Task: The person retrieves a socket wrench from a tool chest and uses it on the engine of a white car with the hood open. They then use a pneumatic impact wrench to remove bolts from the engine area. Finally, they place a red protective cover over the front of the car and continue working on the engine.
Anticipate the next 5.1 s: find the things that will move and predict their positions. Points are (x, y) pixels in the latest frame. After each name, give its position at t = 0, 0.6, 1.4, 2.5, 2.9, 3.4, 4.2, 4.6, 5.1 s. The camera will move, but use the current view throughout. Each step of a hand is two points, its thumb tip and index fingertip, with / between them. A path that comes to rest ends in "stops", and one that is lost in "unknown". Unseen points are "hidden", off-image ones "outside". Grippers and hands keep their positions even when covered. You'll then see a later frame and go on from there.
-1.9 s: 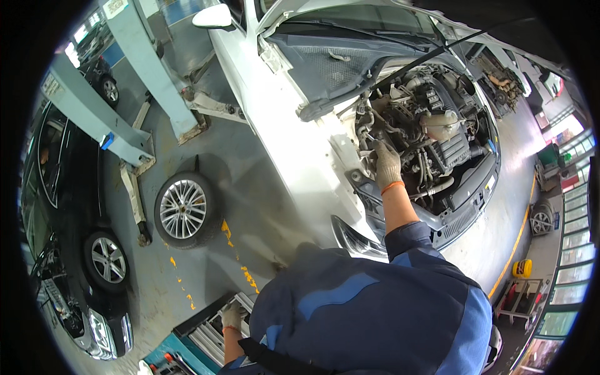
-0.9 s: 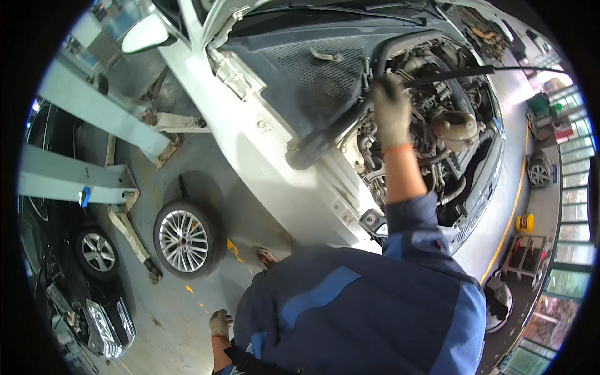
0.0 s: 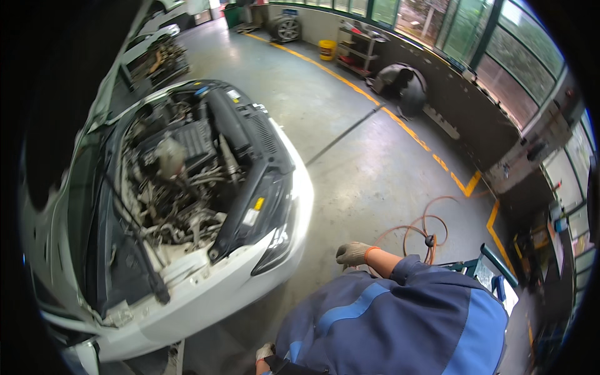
red fender cover with black trim: hidden (358, 67) (358, 67) (358, 67) (358, 67) (358, 67) (361, 71) (354, 59) (350, 39)
left hand: (272, 346)/(272, 345) (290, 239)/(288, 246) (358, 122)/(354, 128) (352, 85)/(353, 90) (371, 95)/(370, 98) (379, 79)/(380, 81) (379, 80)/(380, 82) (378, 79)/(378, 81) (351, 52)/(349, 58)
right hand: (339, 261)/(340, 257) (404, 199)/(401, 204) (428, 221)/(428, 223) (415, 89)/(416, 90) (379, 77)/(380, 80) (360, 79)/(362, 80) (366, 82)/(369, 83) (360, 71)/(361, 72) (359, 54)/(357, 53)

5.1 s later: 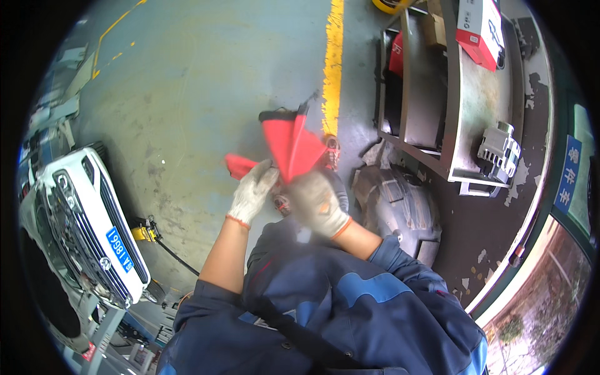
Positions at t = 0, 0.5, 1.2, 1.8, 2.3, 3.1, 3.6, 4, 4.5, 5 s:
red fender cover with black trim: (289, 150) (194, 257) outside outside outside outside (181, 368) (165, 364) (140, 350) (135, 345)
left hand: (274, 171)/(270, 168) (194, 242)/(197, 227) outside outside outside (195, 370)/(190, 366) (178, 364)/(174, 359) (173, 367)/(170, 361) (167, 367)/(165, 362) (154, 348)/(152, 345)
right hand: (292, 199)/(290, 192) (226, 267)/(220, 260) (166, 269)/(164, 253) (227, 336)/(229, 334) (210, 370)/(210, 368) (184, 369)/(183, 368) (158, 357)/(158, 356) (145, 339)/(143, 336) (98, 291)/(97, 285) (103, 328)/(105, 318)

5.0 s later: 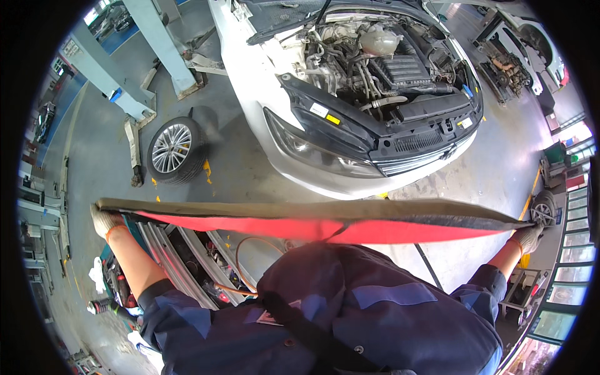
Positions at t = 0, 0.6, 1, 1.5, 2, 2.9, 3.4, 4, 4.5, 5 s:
red fender cover with black trim: (314, 223) (338, 148) (315, 132) (260, 110) (264, 107) (266, 99) (250, 62) (258, 65) (238, 43) (232, 43)
left hand: (91, 204)/(98, 199) (108, 113)/(114, 116) (155, 57)/(162, 60) (225, 26)/(231, 27) (223, 44)/(227, 41) (220, 44)/(219, 45) (209, 15)/(208, 16) (234, 16)/(231, 17) (236, 9)/(239, 11) (239, 10)/(245, 15)
right hand: (542, 222)/(533, 225) (479, 170)/(477, 178) (416, 153)/(424, 154) (395, 154)/(403, 156) (385, 146)/(392, 156) (378, 145)/(382, 147) (342, 107)/(347, 109) (328, 111)/(343, 116) (260, 28)/(265, 24) (245, 16)/(249, 16)

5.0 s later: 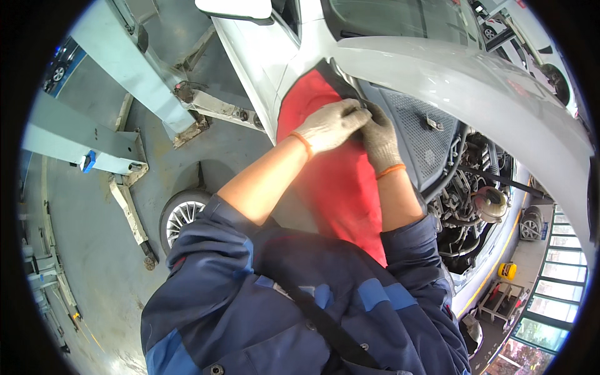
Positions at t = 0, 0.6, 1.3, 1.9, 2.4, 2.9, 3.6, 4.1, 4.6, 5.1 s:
red fender cover with black trim: (342, 183) (345, 171) (367, 201) (393, 251) (392, 254) (394, 252) (404, 261) (408, 272) (405, 267) (411, 263)
left hand: (366, 115)/(361, 114) (345, 96)/(345, 106) (325, 86)/(327, 95) (388, 211)/(397, 202) (386, 249)/(394, 242) (407, 241)/(417, 227) (407, 243)/(416, 238) (402, 258)/(411, 254) (404, 248)/(414, 240) (416, 240)/(422, 232)
right hand: (358, 111)/(356, 103) (382, 104)/(387, 97) (393, 153)/(400, 146) (399, 294)/(405, 288) (398, 261)/(401, 259) (400, 278)/(401, 267) (422, 243)/(418, 240) (421, 276)/(421, 269) (414, 239)/(411, 235) (416, 227)/(414, 219)

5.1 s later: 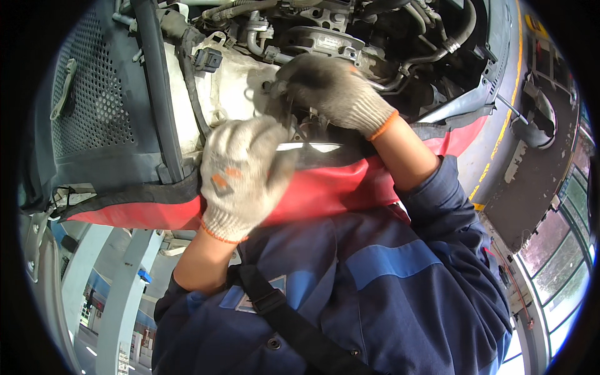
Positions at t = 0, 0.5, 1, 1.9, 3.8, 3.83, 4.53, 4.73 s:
red fender cover with black trim: (314, 187) (305, 188) (302, 188) (306, 186) (261, 194) (263, 193) (273, 189) (301, 186)
left hand: (287, 152)/(283, 130) (274, 116)/(268, 104) (284, 124)/(289, 108) (284, 104)/(289, 90) (177, 160)/(168, 143) (177, 160)/(168, 143) (175, 158)/(166, 141) (172, 159)/(163, 139)
right hand: (295, 96)/(282, 88) (292, 121)/(282, 116) (321, 143)/(293, 128) (362, 120)/(351, 109) (233, 132)/(226, 120) (236, 131)/(228, 119) (248, 122)/(242, 113) (276, 123)/(267, 100)

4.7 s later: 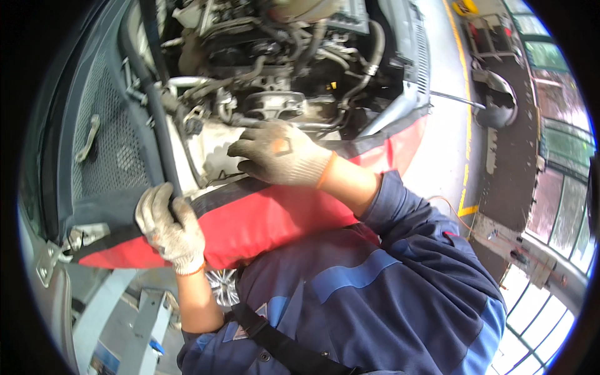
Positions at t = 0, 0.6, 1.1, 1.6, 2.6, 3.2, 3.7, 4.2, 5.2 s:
red fender cover with black trim: (277, 214) (309, 194) (331, 177) (333, 175) (339, 170) (334, 171) (330, 175) (332, 173) (327, 175)
left hand: (175, 199)/(167, 185) (163, 190)/(152, 181) (239, 246)/(221, 244) (269, 233)/(250, 227) (273, 233)/(256, 224) (275, 231)/(256, 225) (278, 226)/(259, 222) (276, 224)/(255, 219) (280, 226)/(261, 220)
right hand: (248, 168)/(238, 152) (415, 137)/(415, 129) (408, 105)/(403, 111) (423, 89)/(420, 91) (410, 65)/(407, 64) (404, 64)/(406, 63) (420, 77)/(414, 71) (415, 93)/(416, 92) (410, 129)/(406, 133)

